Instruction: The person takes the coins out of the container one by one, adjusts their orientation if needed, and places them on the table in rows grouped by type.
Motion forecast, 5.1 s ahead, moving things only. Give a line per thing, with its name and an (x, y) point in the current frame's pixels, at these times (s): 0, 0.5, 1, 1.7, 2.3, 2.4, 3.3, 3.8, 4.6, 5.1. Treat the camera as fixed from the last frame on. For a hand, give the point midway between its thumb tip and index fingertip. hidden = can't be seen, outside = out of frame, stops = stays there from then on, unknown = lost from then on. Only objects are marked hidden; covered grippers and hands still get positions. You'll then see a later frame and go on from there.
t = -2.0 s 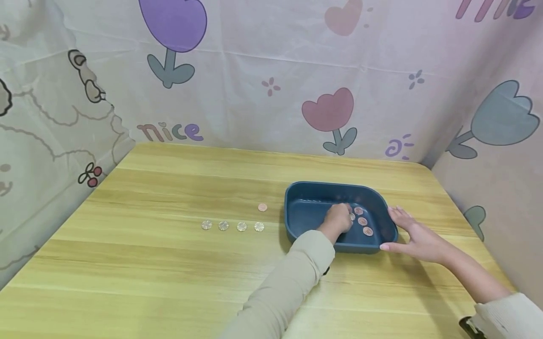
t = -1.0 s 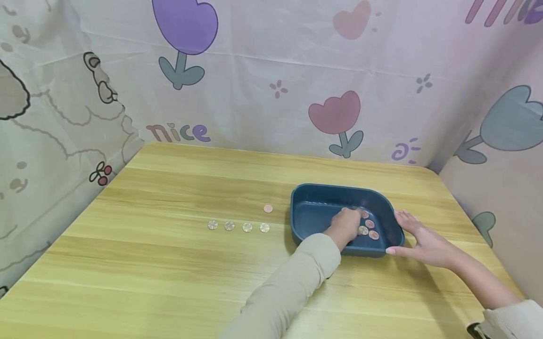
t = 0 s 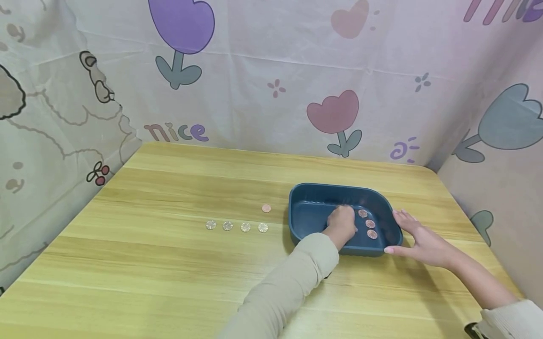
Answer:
silver coin: hidden hidden (359, 219) (309, 206) (261, 204) (252, 206) (197, 223) (192, 225) stops
left hand: (351, 225) (351, 223) (351, 220) (301, 206) (251, 206) (242, 207) (184, 226) (177, 228) (237, 201) (283, 202)

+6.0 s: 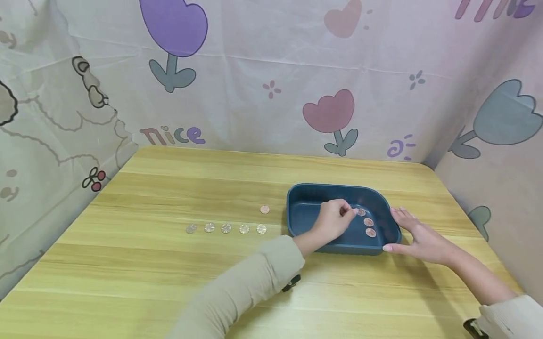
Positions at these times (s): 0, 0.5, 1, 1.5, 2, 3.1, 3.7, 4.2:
copper coin: (371, 233) (371, 233) (371, 233) (371, 235) (372, 228) (302, 199) (255, 207) (247, 210)
left hand: (352, 216) (376, 227) (370, 234) (368, 235) (363, 230) (295, 201) (248, 206) (234, 212)

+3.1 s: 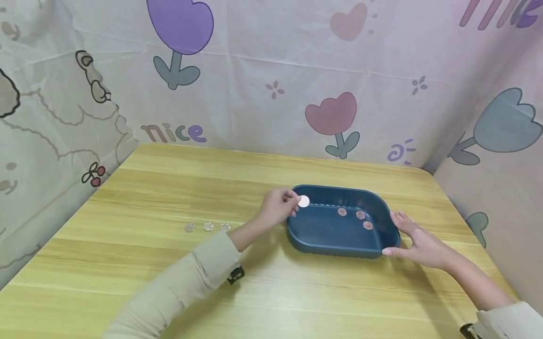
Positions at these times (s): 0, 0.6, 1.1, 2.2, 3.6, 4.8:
copper coin: (303, 201) (256, 206) (247, 210) stops
left hand: (295, 202) (248, 206) (234, 211) (290, 194) (344, 216) (335, 220)

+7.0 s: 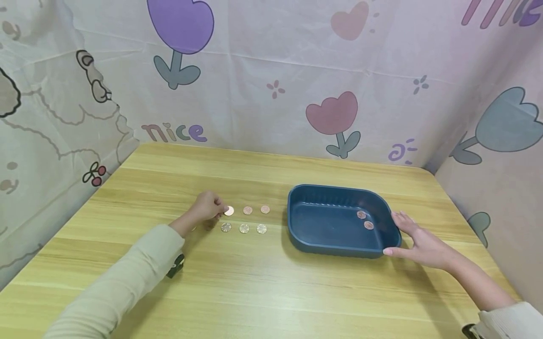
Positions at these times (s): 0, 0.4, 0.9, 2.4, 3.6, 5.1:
copper coin: (368, 225) (368, 225) (368, 225) (368, 225) (370, 228) (352, 219)
left hand: (217, 213) (217, 215) (224, 202) (354, 214) (368, 230) (346, 219)

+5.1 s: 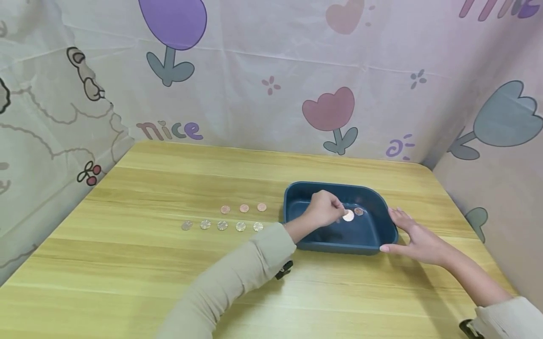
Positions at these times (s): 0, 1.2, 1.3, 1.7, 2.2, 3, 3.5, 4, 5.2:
copper coin: (348, 216) (256, 198) (249, 198) (220, 198) (206, 207) stops
left hand: (342, 216) (248, 200) (241, 200) (211, 200) (194, 211) (197, 204) (234, 189) (290, 188) (360, 207)

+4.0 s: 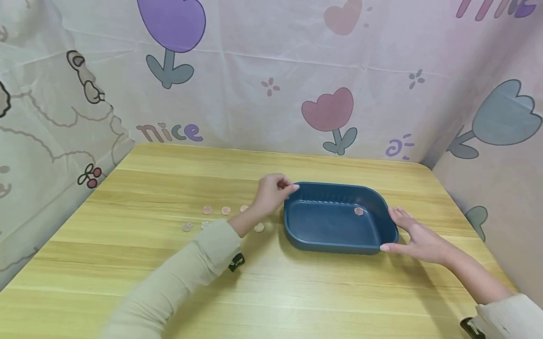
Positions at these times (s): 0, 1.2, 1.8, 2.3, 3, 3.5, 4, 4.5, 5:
copper coin: (359, 211) hidden (364, 217) (364, 226) (357, 220) (332, 205) (302, 199) (255, 194) (202, 197)
left hand: (290, 188) (361, 207) (359, 218) (358, 225) (352, 220) (324, 206) (294, 200) (245, 196) (190, 200)

